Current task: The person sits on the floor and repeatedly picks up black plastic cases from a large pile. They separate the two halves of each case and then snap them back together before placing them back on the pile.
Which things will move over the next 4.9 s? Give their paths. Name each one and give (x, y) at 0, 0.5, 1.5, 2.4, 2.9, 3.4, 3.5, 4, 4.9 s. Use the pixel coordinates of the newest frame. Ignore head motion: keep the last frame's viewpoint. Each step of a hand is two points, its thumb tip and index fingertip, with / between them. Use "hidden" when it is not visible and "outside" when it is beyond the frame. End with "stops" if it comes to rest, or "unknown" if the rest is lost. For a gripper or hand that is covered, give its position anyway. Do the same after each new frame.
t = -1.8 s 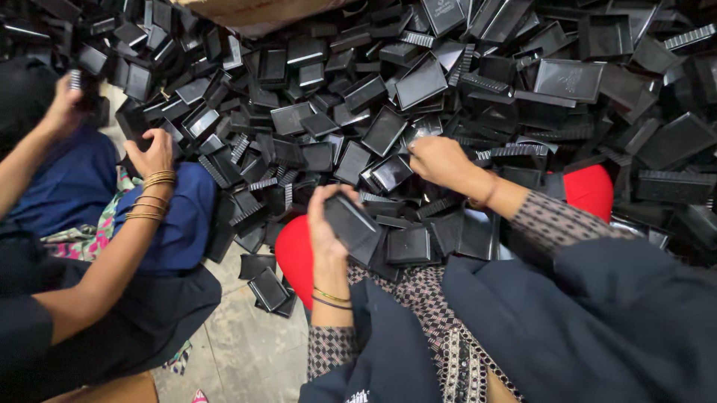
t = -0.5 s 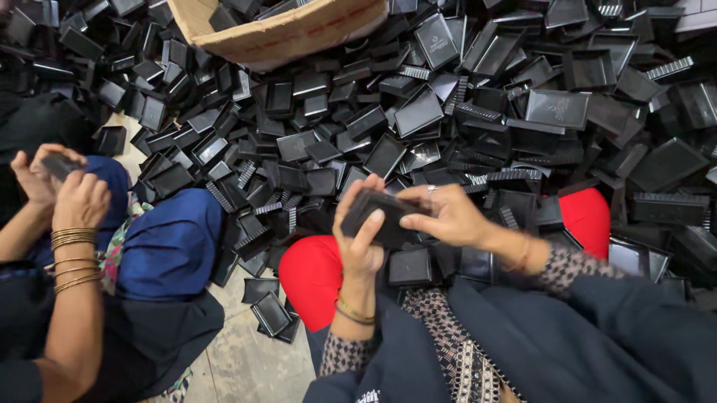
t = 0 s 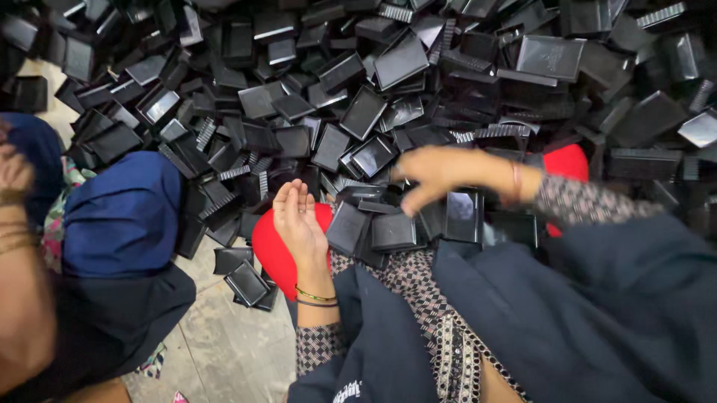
black plastic case half: hidden (424, 130) (377, 156) (369, 164) (368, 163) (345, 148) (348, 145) (350, 165) hidden
left hand: (290, 190)/(288, 184) (399, 180)/(359, 145) (371, 148)/(371, 147) (372, 152)/(352, 128) (375, 154)/(348, 127) (340, 139)/(314, 110) (336, 144)/(313, 116) (334, 152)/(327, 152) (356, 146)/(354, 119)
right hand: (410, 205)/(397, 173) (425, 150)/(434, 133) (391, 167)/(392, 127) (386, 189)/(381, 151) (382, 198)/(377, 149) (382, 155)/(370, 149) (379, 152)/(369, 143) (373, 165)/(366, 149) (386, 137)/(385, 143)

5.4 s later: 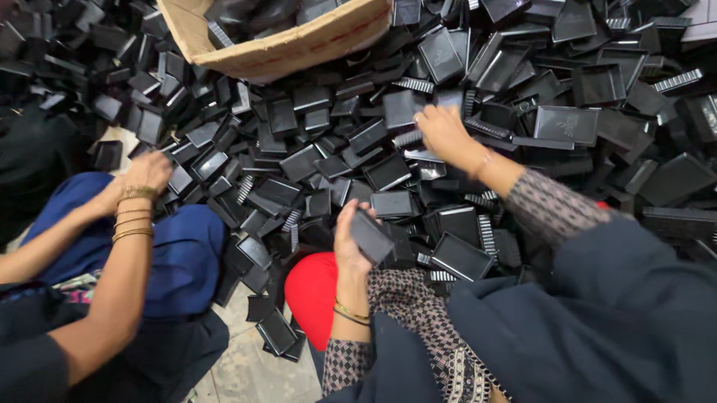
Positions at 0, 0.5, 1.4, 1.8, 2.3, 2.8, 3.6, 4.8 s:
black plastic case half: (371, 236) (390, 214) hidden hidden hidden hidden hidden hidden
black plastic case half: hidden hidden hidden (379, 168) (291, 258) (378, 261) (394, 224) (412, 236)
black plastic case half: hidden hidden hidden hidden hidden (400, 195) (401, 218) (418, 231)
left hand: (353, 209)/(355, 201) (352, 191)/(382, 175) (281, 227)/(301, 201) (334, 214)/(337, 206) (267, 249)/(259, 240) (367, 220)/(377, 221) (393, 224)/(386, 205) (404, 225)/(397, 217)
right hand: (422, 142)/(418, 130) (412, 220)/(409, 196) (354, 93)/(358, 85) (396, 191)/(396, 186) (408, 255)/(376, 238) (409, 218)/(400, 193) (410, 239)/(403, 211) (423, 247)/(413, 220)

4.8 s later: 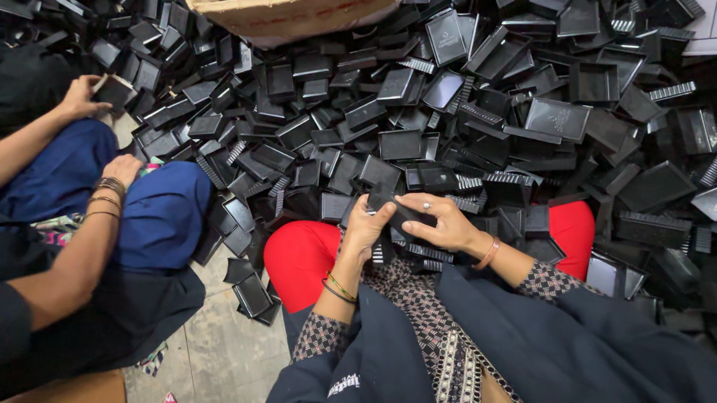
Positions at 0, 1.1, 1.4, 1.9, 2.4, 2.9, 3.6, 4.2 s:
black plastic case half: hidden (324, 216) (318, 227) (342, 233) (362, 241) (384, 192) (375, 202) hidden
black plastic case half: hidden hidden hidden hidden (427, 158) (397, 184) (381, 198) hidden
left hand: (391, 204)/(385, 197) (284, 190)/(305, 182) (286, 204)/(296, 200) (321, 203)/(326, 201) (358, 203)/(360, 198) (365, 177)/(376, 170) (374, 187)/(364, 160) (264, 217)/(263, 207)
right hand: (405, 225)/(398, 198) (361, 20)/(364, 14) (384, 219)/(388, 202) (421, 139)/(429, 121) (432, 165)/(440, 154) (393, 211)/(404, 169) (397, 208)/(388, 187) unknown

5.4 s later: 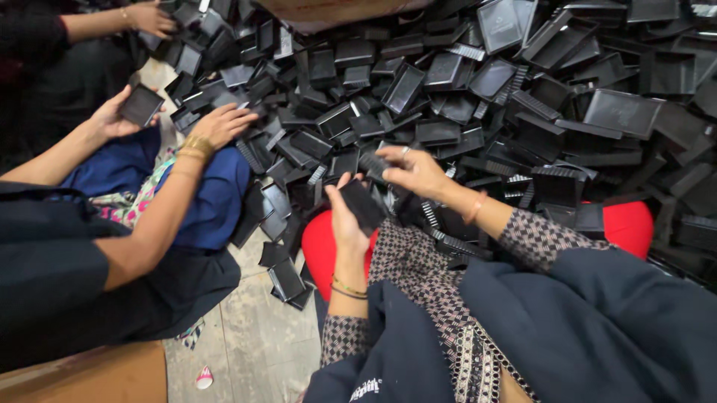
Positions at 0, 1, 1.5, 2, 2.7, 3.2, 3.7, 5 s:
black plastic case half: hidden hidden (378, 207) (340, 239) (394, 203) (395, 200) hidden hidden
black plastic case half: hidden hidden hidden (350, 156) (407, 193) (401, 194) hidden hidden
left hand: (327, 190)/(350, 173) (287, 184)/(309, 162) (354, 205)/(340, 199) (318, 217)/(319, 211) (352, 179)/(381, 163) (400, 184)/(385, 160) (262, 223)/(269, 208) (356, 176)/(383, 166)

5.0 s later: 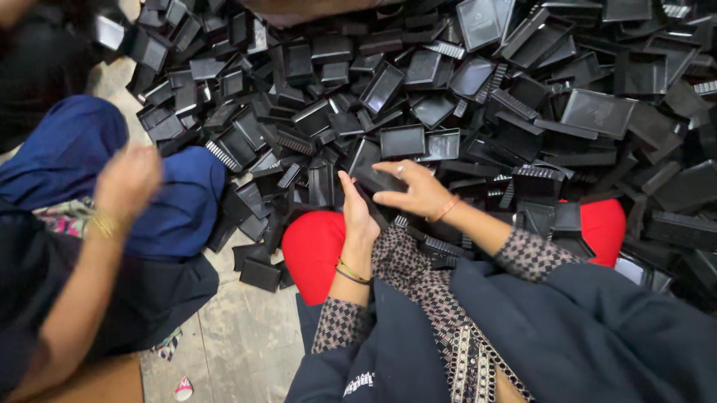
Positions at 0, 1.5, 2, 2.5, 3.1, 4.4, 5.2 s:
black plastic case: (378, 188) (382, 203) hidden hidden hidden hidden hidden
black plastic case half: hidden hidden hidden (328, 198) (350, 206) (377, 203) hidden
black plastic case half: hidden hidden hidden (363, 161) (364, 166) (379, 195) hidden
left hand: (336, 175)/(364, 165) (330, 188)/(350, 182) (269, 216)/(279, 204) (304, 187)/(292, 176) (307, 186)/(337, 168) (333, 170)/(355, 177) (354, 190)/(334, 182)
right hand: (381, 200)/(378, 167) (399, 218)/(387, 185) (328, 183)/(321, 180) (361, 171)/(354, 161) (372, 187)/(363, 147) (393, 223)/(391, 189) (376, 194)/(375, 190)

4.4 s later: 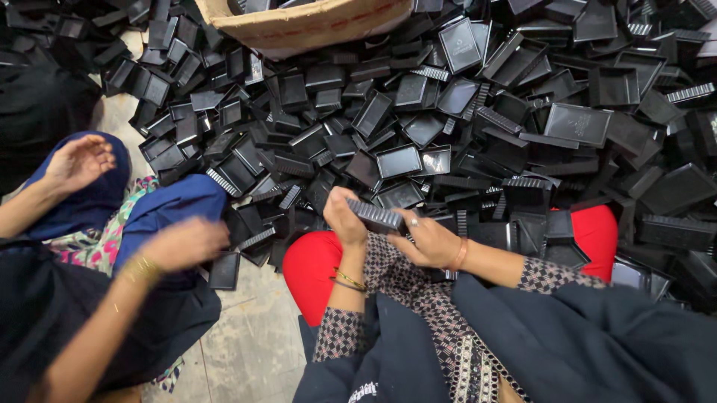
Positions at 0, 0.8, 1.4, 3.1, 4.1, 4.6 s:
black plastic case half: hidden (349, 211) (353, 252) hidden hidden hidden
black plastic case half: hidden hidden hidden hidden (328, 254) (384, 214)
left hand: (330, 190)/(352, 196) (352, 209)/(332, 202) (330, 218)/(351, 214) (252, 236)/(265, 204) (319, 241)/(305, 230) (351, 180)/(375, 168)
right hand: (391, 239)/(387, 206) (373, 213)/(372, 208) (369, 203)/(367, 201) (374, 70)/(380, 51) (356, 204)/(368, 195) (401, 219)/(401, 191)

